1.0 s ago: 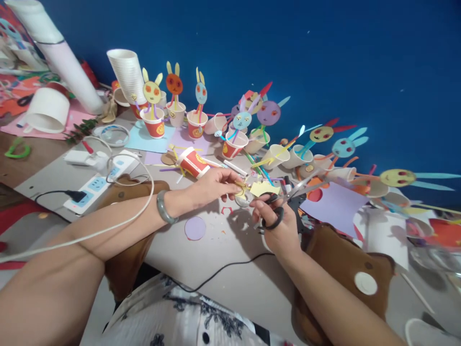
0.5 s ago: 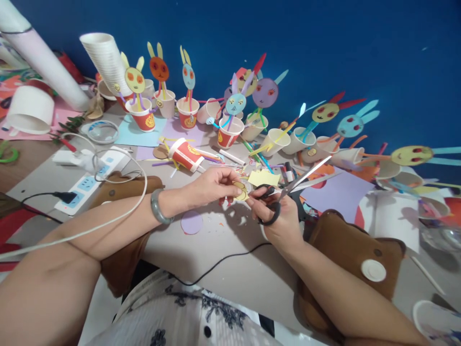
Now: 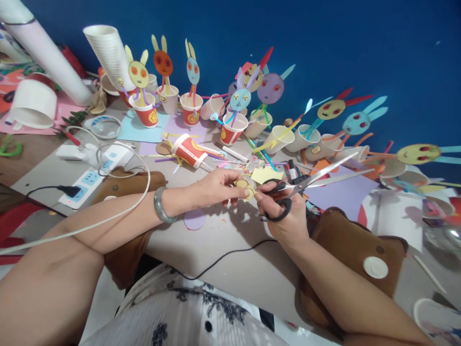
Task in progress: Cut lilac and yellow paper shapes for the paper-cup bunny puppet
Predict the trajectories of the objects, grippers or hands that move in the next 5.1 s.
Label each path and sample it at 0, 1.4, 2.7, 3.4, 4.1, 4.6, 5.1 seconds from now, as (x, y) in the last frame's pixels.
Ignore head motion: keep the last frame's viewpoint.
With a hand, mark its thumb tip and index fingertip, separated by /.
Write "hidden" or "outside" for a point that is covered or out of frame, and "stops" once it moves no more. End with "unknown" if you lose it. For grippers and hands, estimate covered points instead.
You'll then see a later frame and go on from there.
black-handled scissors: (297, 188) (245, 196) (248, 195) (248, 193) (247, 194) (272, 189) (289, 189)
small yellow paper circle piece: (246, 188) (239, 161) (244, 174) (243, 174) (241, 173) (245, 184) (249, 196)
left hand: (253, 194)/(242, 194) (237, 163)/(233, 165) (242, 176)/(238, 177) (241, 175)/(239, 177) (240, 176)/(237, 177) (246, 185)/(244, 187) (249, 202)/(248, 193)
right hand: (255, 191)/(262, 190) (228, 215)/(238, 212) (232, 211)/(240, 216) (233, 208)/(245, 218) (233, 204)/(244, 221) (245, 195)/(251, 201) (249, 194)/(257, 191)

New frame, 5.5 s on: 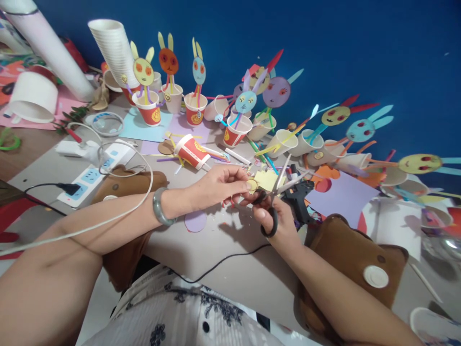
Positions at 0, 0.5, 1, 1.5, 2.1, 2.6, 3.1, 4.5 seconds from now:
black-handled scissors: (272, 195) (256, 200) stops
right hand: (253, 207)/(248, 202) (240, 217)/(242, 216) (240, 218)/(244, 220) (239, 218)/(244, 220) (242, 218)/(244, 222) (243, 219)/(245, 222) (242, 220)/(245, 223) (240, 222)/(248, 224)

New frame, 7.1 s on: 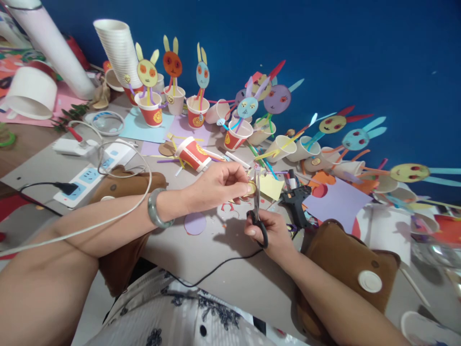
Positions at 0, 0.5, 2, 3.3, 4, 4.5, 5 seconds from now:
black-handled scissors: (257, 209) (257, 209) (255, 209) (254, 210) (269, 207) (278, 203) (293, 201)
left hand: (252, 190)/(242, 187) (252, 188)/(243, 186) (253, 184)/(242, 183) (250, 193)/(243, 192) (241, 214)/(238, 214) (250, 208)/(247, 198) (261, 211)/(249, 208)
right hand: (241, 230)/(250, 230) (241, 229)/(251, 231) (239, 229)/(252, 233) (241, 232)/(249, 232) (240, 213)/(247, 217) (250, 205)/(254, 213) (259, 204)/(259, 215)

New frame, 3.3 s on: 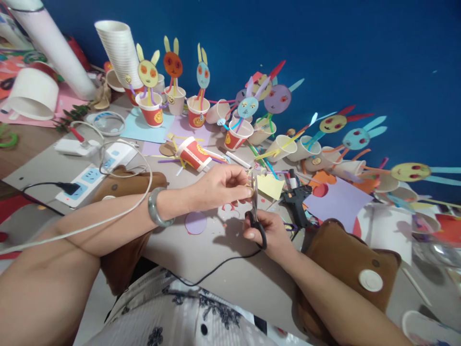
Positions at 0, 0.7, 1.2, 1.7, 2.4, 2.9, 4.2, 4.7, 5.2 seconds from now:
black-handled scissors: (254, 210) (269, 206) (278, 202) (293, 201) (256, 210) (255, 208) stops
small yellow paper circle piece: hidden hidden (250, 201) (255, 203) (251, 190) stops
left hand: (250, 193)/(244, 192) (242, 214)/(238, 214) (250, 207)/(248, 198) (262, 210)/(250, 207) (253, 193)/(242, 193) stops
right hand: (241, 232)/(249, 232) (241, 212)/(248, 216) (250, 205)/(254, 212) (260, 203)/(259, 215) (244, 229)/(238, 222) (243, 225)/(242, 225) (242, 225)/(243, 226) (242, 225)/(246, 227) (242, 224)/(247, 227)

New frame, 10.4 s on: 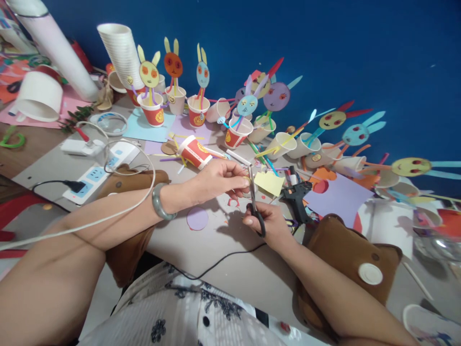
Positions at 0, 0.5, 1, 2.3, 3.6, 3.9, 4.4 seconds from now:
black-handled scissors: (254, 201) (254, 201) (253, 202) (263, 201) (261, 200) (257, 202) (254, 202)
right hand: (238, 218)/(251, 222) (238, 220)/(251, 222) (238, 218)/(252, 223) (254, 216)/(241, 206) (248, 214)/(239, 207) (244, 215)/(238, 210) (241, 216)/(237, 210)

